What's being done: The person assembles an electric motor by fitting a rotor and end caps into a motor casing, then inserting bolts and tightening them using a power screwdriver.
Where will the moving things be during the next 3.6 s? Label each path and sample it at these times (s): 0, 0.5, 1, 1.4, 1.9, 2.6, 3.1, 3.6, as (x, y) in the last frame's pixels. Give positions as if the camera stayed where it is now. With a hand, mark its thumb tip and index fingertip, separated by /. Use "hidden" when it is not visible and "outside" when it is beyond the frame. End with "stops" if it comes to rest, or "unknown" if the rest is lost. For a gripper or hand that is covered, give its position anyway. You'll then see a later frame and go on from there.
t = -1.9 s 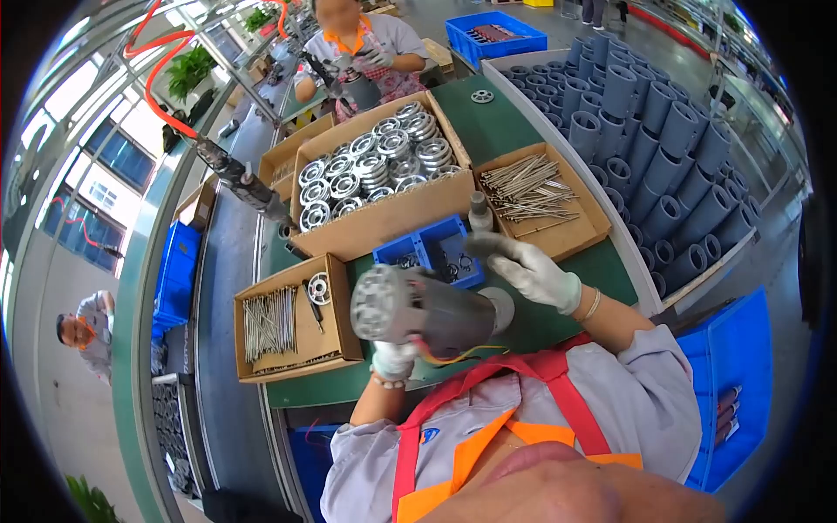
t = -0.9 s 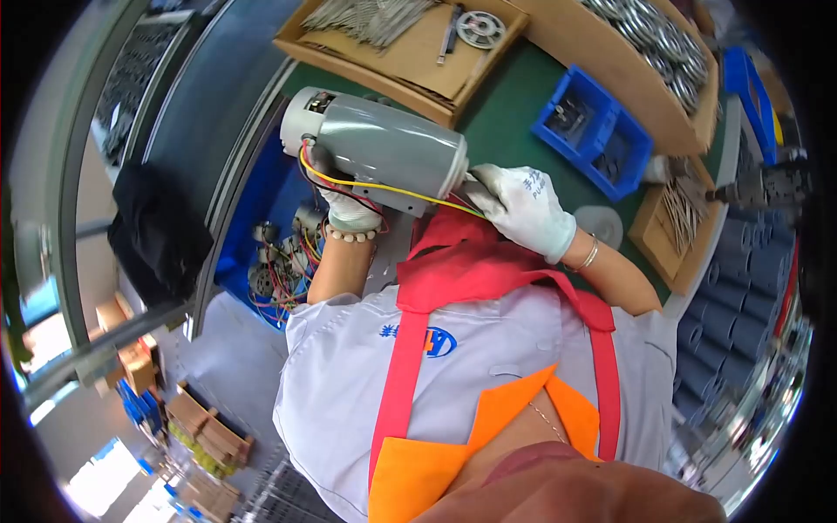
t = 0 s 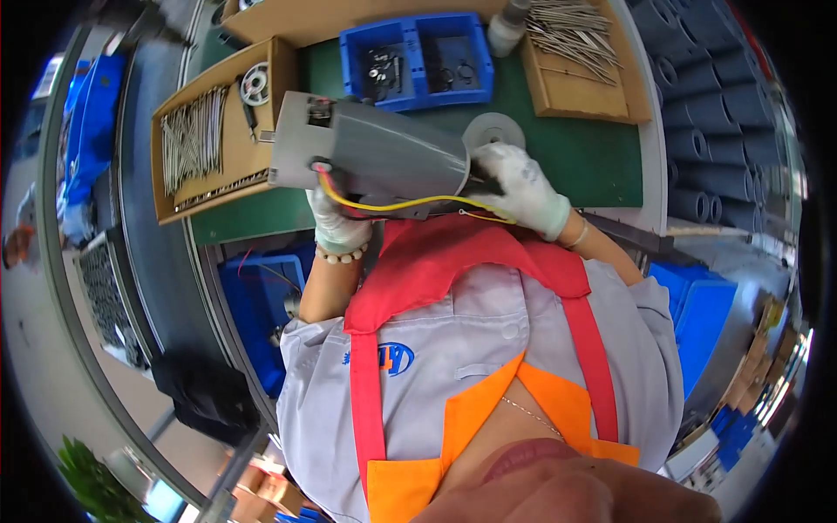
grey cylindrical motor casing: (399, 157) (500, 118) (481, 133) (466, 146) stops
vented end cap with red and yellow wires: (301, 140) (473, 42) (483, 105) (486, 97) stops
black power screwdriver with orange hose: (137, 20) (137, 20) (137, 20) (137, 20) (169, 11) outside outside outside
left hand: (312, 162)/(331, 112) (503, 109)/(478, 49) (502, 163)/(462, 81) (444, 171)/(409, 57) (119, 57)/(122, 23) outside (425, 223)/(420, 209) (436, 208)/(437, 196)
right hand: (474, 192)/(471, 162) (522, 165)/(530, 125) (606, 36)/outside outside (211, 66)/outside outside outside outside

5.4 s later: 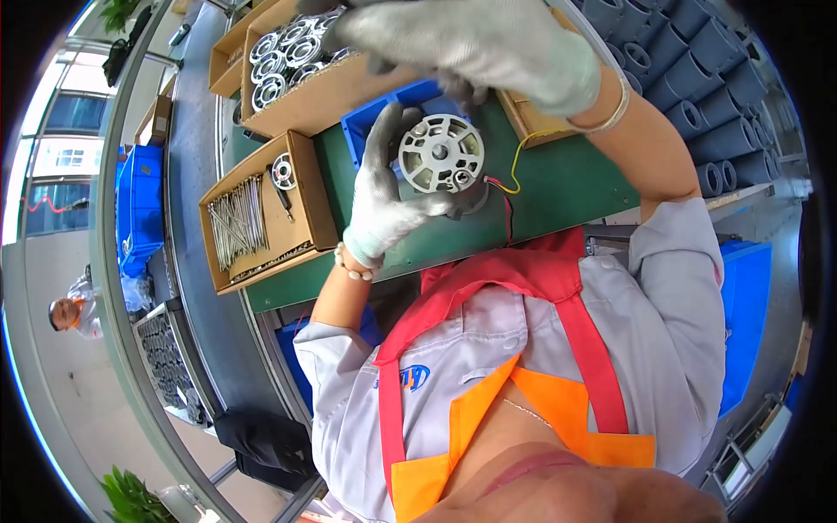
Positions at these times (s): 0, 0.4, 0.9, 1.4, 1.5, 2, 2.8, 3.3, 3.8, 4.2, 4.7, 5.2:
black power screwdriver with orange hose: (438, 65) (423, 8) (235, 87) stops
long steel bolt: hidden hidden hidden hidden hidden (383, 111) (254, 219) hidden hidden hidden hidden hidden
left hand: (455, 208)/(392, 106) (409, 134)/(413, 124) (413, 153)/(413, 127) (405, 123)/(408, 115) (404, 122)/(403, 113) (350, 112)/(340, 75) (210, 188)/(207, 180) (250, 176)/(241, 174) (478, 218)/(397, 119) (483, 197)/(411, 120) (486, 199)/(411, 121) (479, 196)/(413, 126)
right hand: (354, 34)/outside (406, 53)/outside (469, 204)/(438, 154) (471, 201)/(453, 179) (473, 198)/(458, 178) (470, 197)/(452, 171) (462, 190)/(448, 164) (476, 193)/(436, 158) (481, 191)/(445, 168) (476, 192)/(448, 164) (475, 206)/(459, 179) (479, 193)/(448, 161)

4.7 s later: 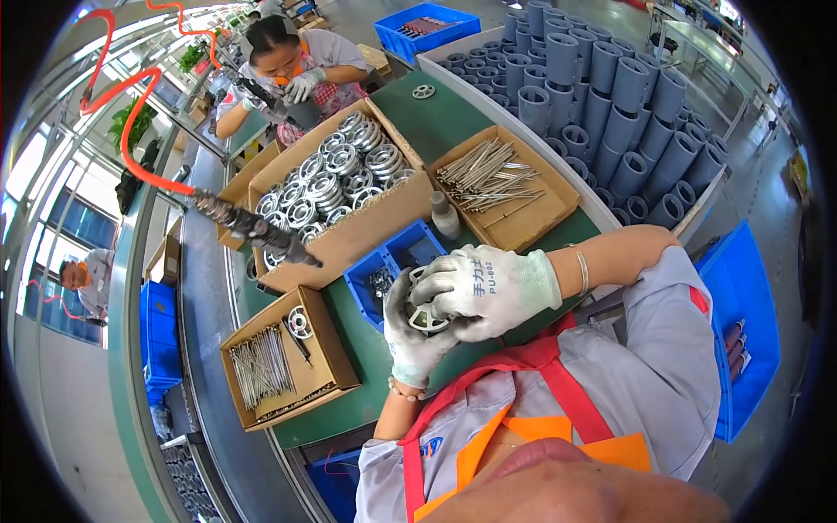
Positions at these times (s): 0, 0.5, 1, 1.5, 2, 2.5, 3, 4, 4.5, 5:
long steel bolt: hidden hidden hidden hidden hidden hidden hidden (440, 314) (464, 163) hidden
right hand: (456, 331)/(441, 315) (456, 321)/(430, 304) (451, 327)/(429, 309) (449, 326)/(428, 304) (455, 329)/(427, 314) (456, 323)/(432, 315) (461, 328)/(447, 322) (451, 318)/(436, 305) (461, 79)/(461, 73) (472, 250)/(450, 233)

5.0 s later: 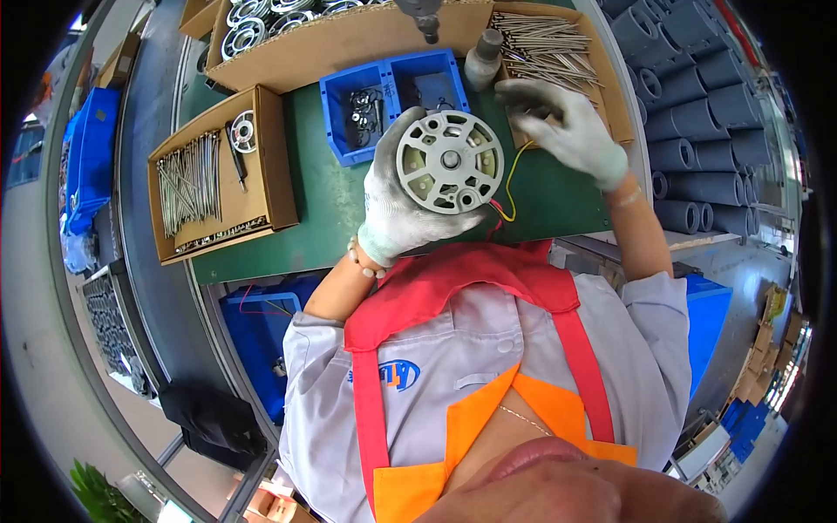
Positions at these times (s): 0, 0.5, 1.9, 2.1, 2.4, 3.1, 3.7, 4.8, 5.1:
grey cylindrical motor casing: hidden hidden (453, 165) (453, 165) (453, 165) (453, 165) (448, 171) (359, 193) (369, 229)
vented end cap with red and yellow wires: (450, 162) (455, 159) (577, 78) (555, 82) (568, 85) (565, 84) (548, 106) stops
rotor with copper windings: hidden hidden (450, 172) (450, 172) (450, 172) (450, 172) (449, 173) (449, 201) (296, 204)
left hand: (482, 224)/(411, 114) (470, 218)/(400, 120) (459, 202)/(429, 118) (446, 202)/(437, 137) (418, 137)/(412, 125) (377, 140)/(373, 115) (469, 232)/(424, 123) (290, 216)/(303, 139) (310, 239)/(316, 184)
right hand: (524, 125)/(503, 87) (447, 222)/(432, 117) (566, 99)/(578, 56) (547, 99)/(558, 58) (576, 90)/(570, 70) (581, 85)/(564, 74) (549, 127)/(552, 82) (521, 175)/(495, 169) (417, 251)/(426, 254)

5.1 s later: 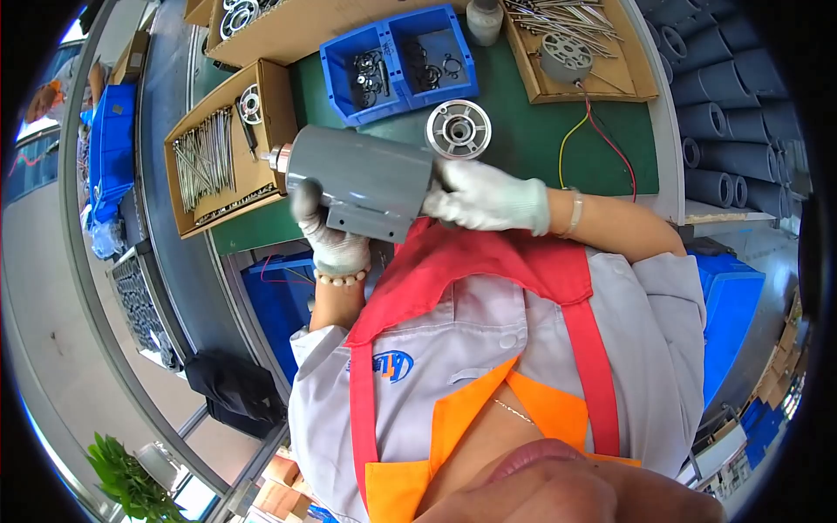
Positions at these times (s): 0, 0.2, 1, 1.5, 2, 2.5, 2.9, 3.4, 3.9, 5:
grey cylindrical motor casing: (360, 180) (339, 208) (339, 144) (331, 145) stops
rotor with copper windings: (280, 158) (267, 190) (566, 186) (487, 147) (446, 131) (448, 122) (447, 122) (446, 118) (450, 127) (507, 149)
left hand: (296, 192)/(308, 140) (276, 214)/(298, 172) (364, 145)/(304, 125) (392, 199)/(340, 152) (418, 123)/(479, 105) (460, 175)/(461, 100) (471, 180)/(447, 95) (484, 180)/(416, 89) (436, 128)/(426, 88) (450, 113)/(473, 84)
right hand: (412, 203)/(427, 208) (387, 231)/(398, 221) (596, 249)/(558, 247) (537, 193)/(494, 219) (506, 152)/(456, 206) (515, 148)/(465, 204) (508, 149)/(477, 210) (515, 148)/(479, 207) (520, 155)/(463, 209) (550, 181)/(495, 233)

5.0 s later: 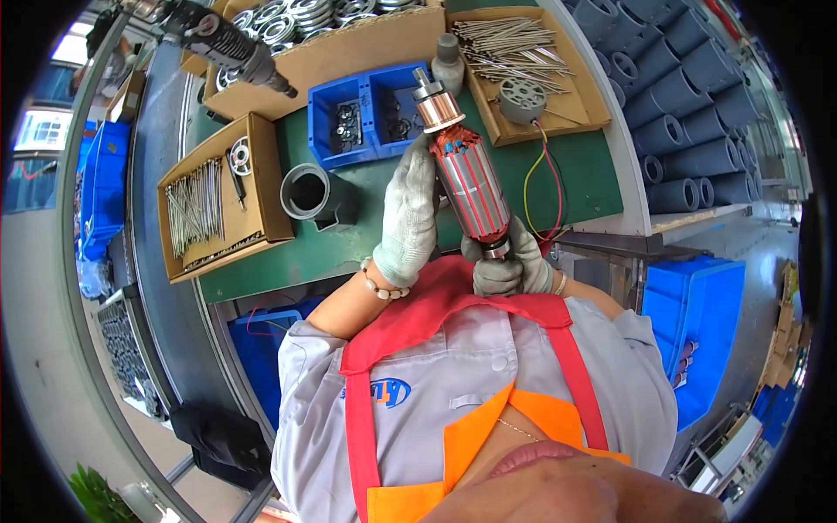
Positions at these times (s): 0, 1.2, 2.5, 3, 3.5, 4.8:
rotor with copper windings: (468, 180) (526, 236) (530, 96) outside outside outside
left hand: (418, 153)/(437, 129) (518, 261)/(512, 171) (528, 92)/(505, 75) (352, 177)/(359, 150) (354, 159)/(359, 146) (335, 182)/(338, 166)
right hand: (512, 208)/(467, 259) (567, 286)/(515, 291) (530, 131)/(524, 102) outside outside outside

